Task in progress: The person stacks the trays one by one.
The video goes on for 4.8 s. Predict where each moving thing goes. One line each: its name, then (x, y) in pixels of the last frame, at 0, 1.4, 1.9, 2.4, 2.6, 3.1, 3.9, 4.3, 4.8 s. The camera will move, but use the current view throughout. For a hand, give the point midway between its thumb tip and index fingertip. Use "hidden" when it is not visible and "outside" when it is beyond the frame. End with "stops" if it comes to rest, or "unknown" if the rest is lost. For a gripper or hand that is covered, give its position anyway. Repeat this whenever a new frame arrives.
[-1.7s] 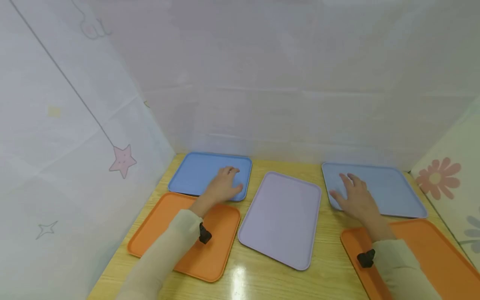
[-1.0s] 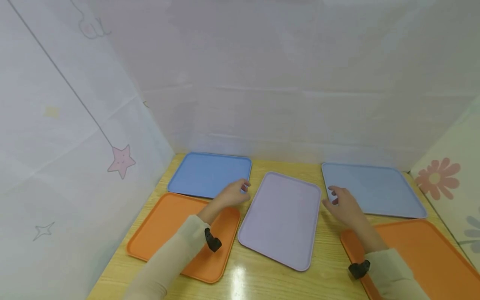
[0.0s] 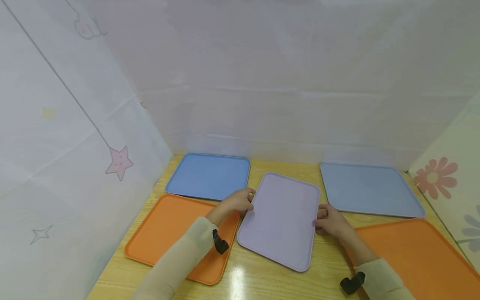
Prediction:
orange tray: (185, 236) (185, 236) (185, 236) (185, 236) (186, 236) (186, 235) (185, 233) (192, 222) (223, 199)
left hand: (248, 201) (221, 199) (178, 199) (159, 205) (155, 207) unknown
right hand: (310, 215) (310, 208) (310, 207) (310, 207) (310, 207) (309, 207) (312, 210) (314, 211) (291, 215)

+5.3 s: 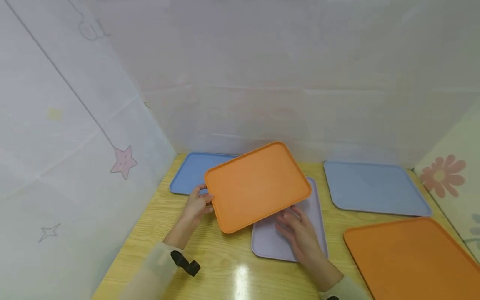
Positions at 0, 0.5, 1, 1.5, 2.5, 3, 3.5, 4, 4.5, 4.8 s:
orange tray: (257, 186) (272, 184) (277, 185) (280, 191) (281, 211) (283, 211) (288, 213) stops
left hand: (205, 189) (221, 191) (230, 198) (233, 202) (241, 195) (245, 194) (249, 196) (252, 196) (252, 197) (253, 200)
right hand: (283, 210) (291, 202) (299, 199) (307, 198) (309, 201) (310, 200) (313, 201) (314, 201) (314, 204) (315, 206)

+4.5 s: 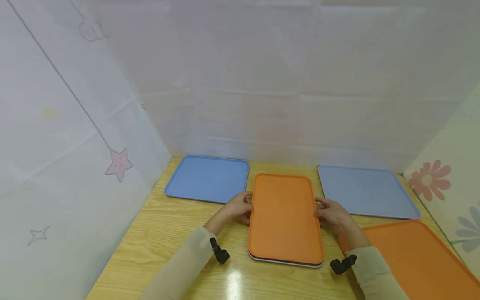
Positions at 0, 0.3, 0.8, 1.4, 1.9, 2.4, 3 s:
right hand: (308, 207) (309, 208) (309, 209) (309, 210) (331, 209) (398, 223) (429, 231)

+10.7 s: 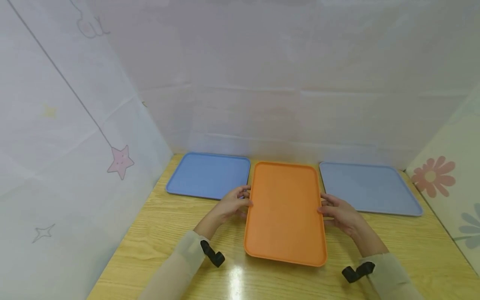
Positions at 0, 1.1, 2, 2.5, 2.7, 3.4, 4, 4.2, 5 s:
left hand: (247, 194) (250, 196) (244, 197) (219, 188) (208, 182) (181, 169) (176, 173) (174, 175) (168, 179)

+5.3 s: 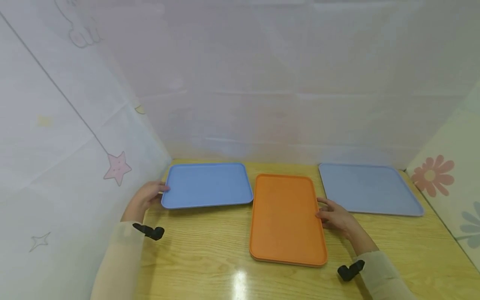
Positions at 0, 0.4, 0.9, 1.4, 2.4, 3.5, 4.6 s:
bright blue tray: (208, 185) (209, 173) (234, 172) (260, 174) (276, 178) (276, 199) (279, 209)
left hand: (162, 187) (163, 188) (187, 192) (214, 198) (238, 208) (225, 188) (238, 198)
right hand: (310, 206) (311, 206) (305, 202) (293, 201) (295, 199) (302, 204) (307, 202)

